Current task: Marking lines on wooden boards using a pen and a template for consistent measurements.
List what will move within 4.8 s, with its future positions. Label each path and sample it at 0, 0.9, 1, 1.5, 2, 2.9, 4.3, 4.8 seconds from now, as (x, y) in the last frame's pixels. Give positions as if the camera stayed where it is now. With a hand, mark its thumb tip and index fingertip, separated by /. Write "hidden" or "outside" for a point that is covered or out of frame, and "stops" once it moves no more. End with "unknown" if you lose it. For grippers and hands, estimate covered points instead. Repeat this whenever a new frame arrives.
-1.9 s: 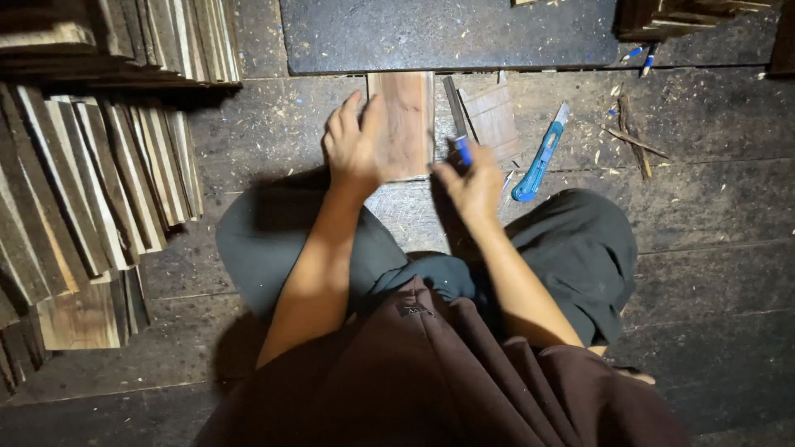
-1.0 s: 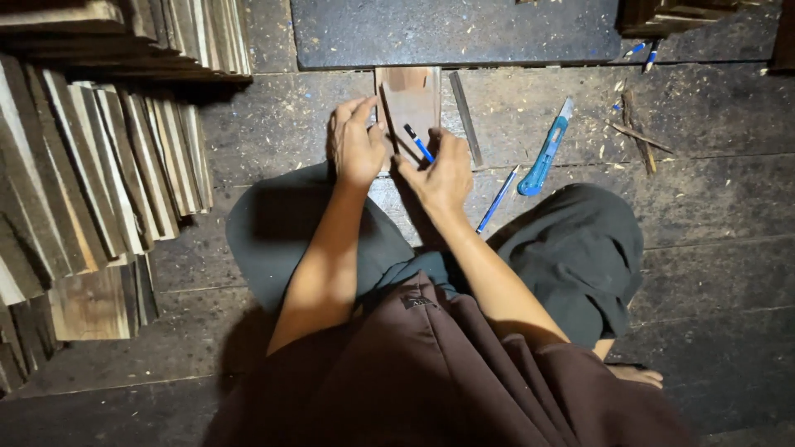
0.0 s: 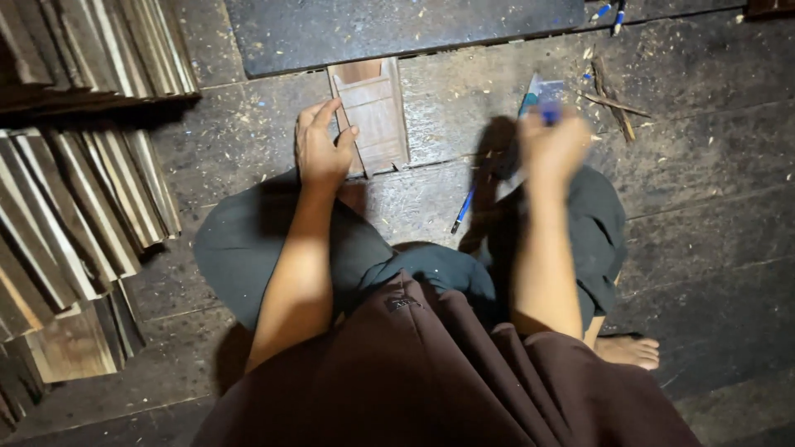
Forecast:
reddish wooden board: (369, 117) (368, 114) (368, 114) (368, 114) (368, 114) (368, 114) (368, 115) (416, 108)
thin notched template: (371, 119) (369, 116) (370, 117) (369, 114) (369, 115) (369, 115) (370, 115) (418, 107)
blue pen with black end: (549, 114) (388, 152) (389, 151) (396, 143) (490, 103) (475, 113) (441, 130) (459, 138)
left hand: (354, 130)/(339, 101) (353, 130)/(339, 99) (355, 130)/(340, 99) (355, 132)/(336, 94) (381, 167)/(368, 108) (383, 166)/(371, 110) (370, 138)/(331, 102) (419, 142)/(394, 98)
right hand: (534, 117)/(543, 116) (389, 161)/(393, 141) (387, 160)/(393, 141) (390, 154)/(404, 132) (482, 115)/(477, 119) (493, 100)/(476, 103) (432, 131)/(435, 112) (451, 140)/(454, 122)

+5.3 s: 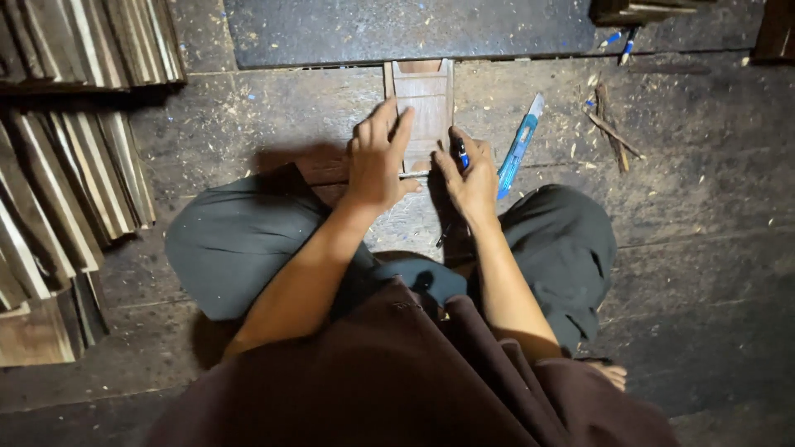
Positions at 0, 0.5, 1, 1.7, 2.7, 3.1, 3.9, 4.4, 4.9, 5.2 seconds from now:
blue pen with black end: (463, 156) (479, 155) (491, 106) (488, 140) (493, 161) (500, 87) (406, 200) (402, 185) (398, 172) (397, 132)
left hand: (415, 192)/(410, 111) (421, 169)/(415, 120) (420, 165)/(415, 120) (421, 166)/(417, 120) (421, 163)/(416, 119) (421, 167)/(419, 121) (391, 109)/(394, 120) (403, 96)/outside (412, 111)/outside (411, 108)/outside
right hand: (440, 155)/(454, 129) (466, 142)/(463, 137) (489, 90)/(484, 92) (472, 121)/(474, 133) (480, 149)/(485, 162) (472, 66)/(475, 89) (405, 207)/(398, 186) (390, 122)/(378, 104) (394, 186)/(390, 159) (399, 156)/(392, 137)

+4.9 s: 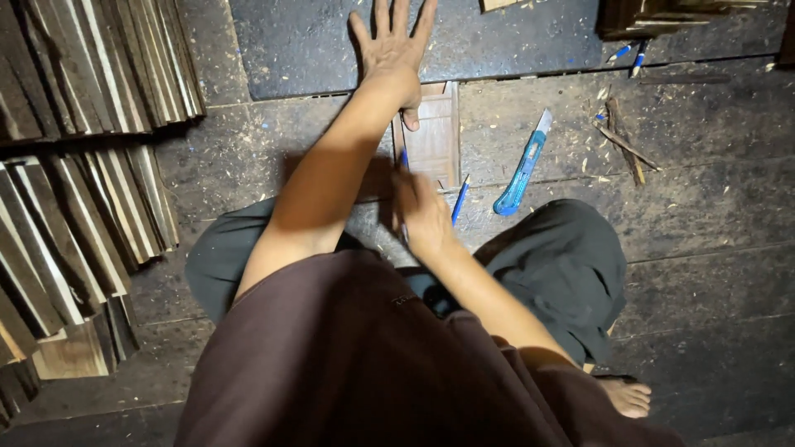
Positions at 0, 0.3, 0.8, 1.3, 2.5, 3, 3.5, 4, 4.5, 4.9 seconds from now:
blue pen with black end: (404, 186) (401, 147) (401, 143) (398, 167) (451, 111) (453, 87) (477, 32) (496, 62) (450, 77) (456, 143)
left hand: (417, 126)/outside (416, 123)/outside (408, 114)/outside (414, 127)/outside (414, 170)/(417, 131) (410, 141)/(417, 134) (411, 141)/(420, 121) (403, 142)/(418, 120) (409, 141)/(417, 122) (412, 145)/(421, 123)
right hand: (400, 201)/(395, 174) (404, 171)/(397, 153) (394, 161)/(391, 133) (395, 174)/(386, 152) (430, 99)/(435, 93) (428, 82)/(433, 92) (459, 57)/(455, 62) (464, 62)/(471, 68) (425, 79)/(430, 84) (449, 82)/(452, 64)

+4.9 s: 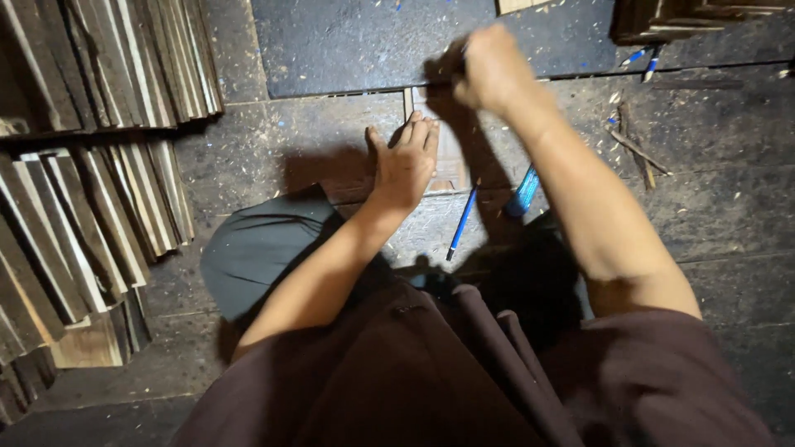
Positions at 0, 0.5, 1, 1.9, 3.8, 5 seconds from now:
blue pen with black end: (472, 148) (477, 226) (455, 235) (458, 230) (518, 136) (415, 156)
left hand: (427, 149)/(435, 127) (425, 168)/(434, 123) (417, 175)/(432, 123) (414, 175)/(433, 122) (434, 137)/(439, 126) (424, 105)/(459, 36)
right hand: (465, 88)/(468, 71) (464, 215)/(464, 217) (444, 223)/(446, 231) (455, 217)/(461, 230) (502, 122)/(503, 141) (397, 189)/(405, 176)

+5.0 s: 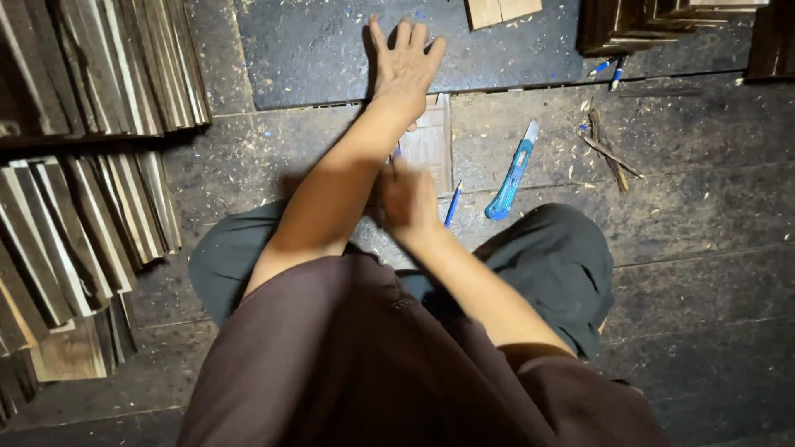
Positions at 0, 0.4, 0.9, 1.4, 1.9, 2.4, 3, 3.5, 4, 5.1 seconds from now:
reddish wooden board: (421, 147) (421, 147) (421, 147) (421, 147) (439, 161) (453, 180) (452, 204) (450, 204) (408, 153) (412, 138)
thin notched template: (422, 147) (420, 147) (488, 144) (496, 149) (496, 149) (496, 149) (496, 149) (496, 149) (496, 131) (411, 147)
blue pen with black end: (396, 161) (432, 203) (501, 170) (561, 192) (460, 190) (516, 200) (550, 200) (599, 232) (497, 150) (441, 188)
blue utility knife: (513, 173) (513, 173) (513, 173) (513, 173) (513, 173) (513, 173) (513, 173) (513, 173) (527, 147) (530, 169)
left hand: (405, 113)/(436, 48) (390, 129)/(383, 93) (450, 177)/(406, 127) (415, 183)/(380, 137) (431, 179)/(401, 150) (426, 192)/(421, 167) (425, 217)/(424, 191) (431, 209)/(422, 182) (409, 201)/(384, 145) (406, 189)/(390, 133)
right hand: (380, 194)/(387, 180) (409, 194)/(429, 161) (478, 168)/(506, 153) (536, 185)/(555, 174) (461, 200)/(464, 187) (486, 191)/(487, 191) (537, 181)/(514, 181) (651, 228)/(582, 205) (470, 168)/(503, 147) (423, 197)/(438, 173)

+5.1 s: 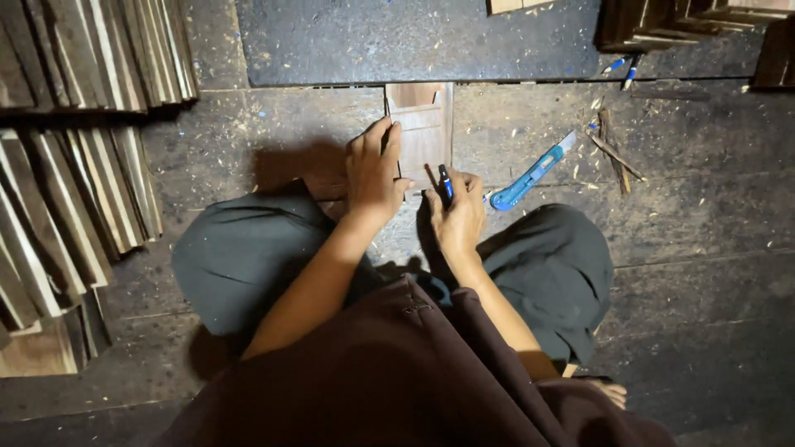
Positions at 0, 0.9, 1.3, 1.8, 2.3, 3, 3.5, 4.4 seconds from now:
blue pen with black end: (447, 186) (448, 180) (448, 181) (489, 175) (457, 107) (454, 108) (467, 73) (495, 66)
left hand: (410, 185)/(397, 126) (411, 175)/(402, 116) (411, 176)/(404, 117) (417, 174)/(410, 117) (422, 180)/(414, 120) (420, 177)/(414, 120) stops
right hand: (428, 195)/(445, 170) (426, 180)/(443, 158) (427, 179)/(444, 158) (473, 159)/(471, 160) (436, 94)/(442, 95) (428, 94)/(434, 99) (430, 72)/(436, 73) (459, 73)/(460, 72)

